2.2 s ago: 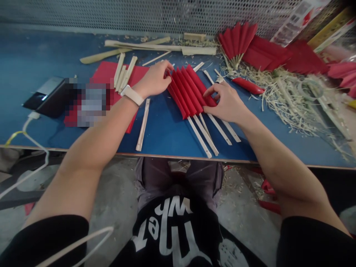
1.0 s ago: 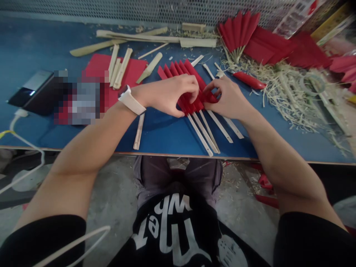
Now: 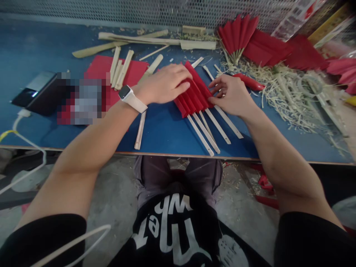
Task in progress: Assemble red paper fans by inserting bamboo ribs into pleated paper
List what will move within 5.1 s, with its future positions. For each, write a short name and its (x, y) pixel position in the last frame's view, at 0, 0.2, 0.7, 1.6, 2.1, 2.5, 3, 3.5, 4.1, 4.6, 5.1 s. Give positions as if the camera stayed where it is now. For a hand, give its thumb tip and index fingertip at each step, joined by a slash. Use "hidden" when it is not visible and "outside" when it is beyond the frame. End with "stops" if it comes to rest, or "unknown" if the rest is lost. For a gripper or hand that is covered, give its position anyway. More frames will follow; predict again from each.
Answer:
flat bamboo rib: (210, 75) (210, 75) (210, 75) (210, 75) (216, 83) (215, 82) (209, 63) (201, 68) (208, 69) (214, 81) (214, 81)
thin roll of white tape: (314, 84) (314, 84) (314, 84) (314, 84) (314, 84) (314, 84) (314, 84) (314, 84) (314, 84) (317, 64) (319, 43)
left hand: (189, 84)/(191, 82) (179, 69)/(179, 65) (183, 102)/(188, 98) (171, 62)/(169, 64) (161, 68)/(167, 60) (163, 69)/(169, 61) (170, 66)/(173, 54) (184, 55)/(180, 53) (176, 61)/(179, 44) (177, 67)/(184, 58) (178, 62)/(183, 56)
right hand: (205, 102)/(207, 90) (205, 103)/(206, 90) (208, 103)/(206, 91) (207, 101)/(209, 95) (216, 89)/(219, 90) (219, 94)/(218, 94) (215, 84)/(216, 86) (218, 71)/(215, 78) (224, 76)/(223, 81) unknown

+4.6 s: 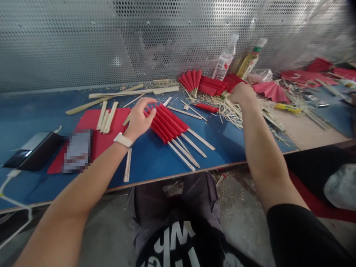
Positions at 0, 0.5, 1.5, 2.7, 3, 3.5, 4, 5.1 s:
thin roll of white tape: (244, 92) (241, 81) (169, 107) (163, 112) (164, 111) (162, 111) (160, 107) (167, 112)
left hand: (153, 110)/(158, 104) (153, 108)/(156, 104) (170, 116)/(170, 112) (169, 119)/(171, 118) (168, 120)/(170, 118) (168, 119)/(170, 118) (166, 116)/(169, 116) (170, 115)/(168, 119)

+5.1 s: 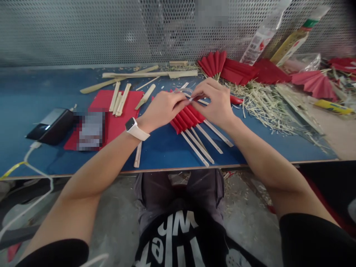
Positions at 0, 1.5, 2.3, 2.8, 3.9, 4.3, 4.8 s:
thin roll of white tape: (186, 95) (177, 91) (178, 99) (177, 97) (171, 90) (187, 93) hidden
small strip of white tape: hidden hidden hidden hidden (203, 79) (209, 72) (209, 76)
left hand: (186, 100)/(183, 106) (183, 96)/(184, 100) (182, 96)/(182, 105) (185, 95)/(182, 105) (177, 73)/(171, 95) (187, 91)/(188, 88) (173, 111)/(178, 109)
right hand: (186, 100)/(190, 99) (184, 98)/(188, 97) (185, 99)/(185, 102) (189, 100)/(182, 102) (196, 95)/(197, 84) (193, 97)/(208, 71) (262, 73)/(276, 60)

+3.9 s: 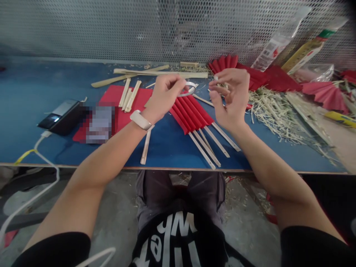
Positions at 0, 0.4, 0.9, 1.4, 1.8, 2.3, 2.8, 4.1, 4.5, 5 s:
loose pleated red paper: (188, 113) (188, 113) (188, 113) (188, 113) (188, 113) (190, 113) (188, 108) (140, 96) stops
pleated red paper with bamboo ribs: (198, 129) (198, 129) (198, 129) (198, 129) (198, 129) (198, 129) (198, 129) (192, 117) (191, 117) (188, 122)
thin roll of white tape: (186, 89) (199, 93) hidden hidden hidden (291, 105) stops
small strip of white tape: (218, 80) (222, 74) (222, 78) (221, 81) (221, 84) (208, 90) (198, 89) (207, 93) (204, 109) (192, 145)
left hand: (191, 73)/(181, 94) (201, 91)/(199, 88) (181, 111)/(187, 109) (186, 134)/(187, 115) (179, 128)/(187, 113) (180, 117)/(179, 118) (184, 101)/(183, 103) (175, 112)/(173, 112) (182, 120)/(179, 120) (190, 131)/(188, 133)
right hand: (209, 95)/(210, 85) (204, 98)/(221, 73) (273, 79)/(289, 66) (243, 74)/(255, 68) (211, 97)/(221, 82) (200, 99)/(221, 80) (194, 128)/(200, 77) (199, 96)/(207, 94) (201, 117)/(201, 109) (200, 147)/(192, 148)

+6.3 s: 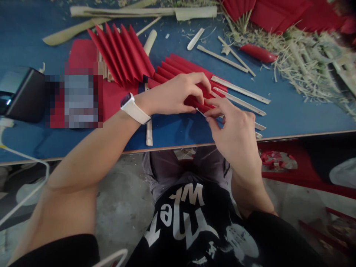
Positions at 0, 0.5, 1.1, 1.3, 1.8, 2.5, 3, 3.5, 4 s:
left hand: (197, 111)/(199, 110) (198, 110)/(201, 110) (201, 107)/(201, 108) (200, 106)/(200, 107) (198, 106)/(198, 107) (198, 104)/(196, 108) (199, 104)/(197, 107) (200, 104)/(196, 108) (194, 104)/(192, 108)
right hand: (209, 118)/(200, 106) (208, 115)/(200, 103) (207, 114)/(200, 103) (207, 114)/(200, 103) (208, 113)/(200, 105) (208, 114)/(200, 105) (215, 119)/(215, 108) (207, 109)/(205, 107) (207, 113)/(201, 112)

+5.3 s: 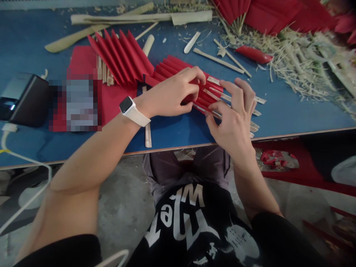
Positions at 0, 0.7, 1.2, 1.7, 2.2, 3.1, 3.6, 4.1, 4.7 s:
left hand: (193, 105)/(197, 107) (202, 105)/(205, 109) (205, 107)/(199, 115) (204, 108)/(198, 114) (202, 109)/(201, 114) (199, 113)/(198, 114) stops

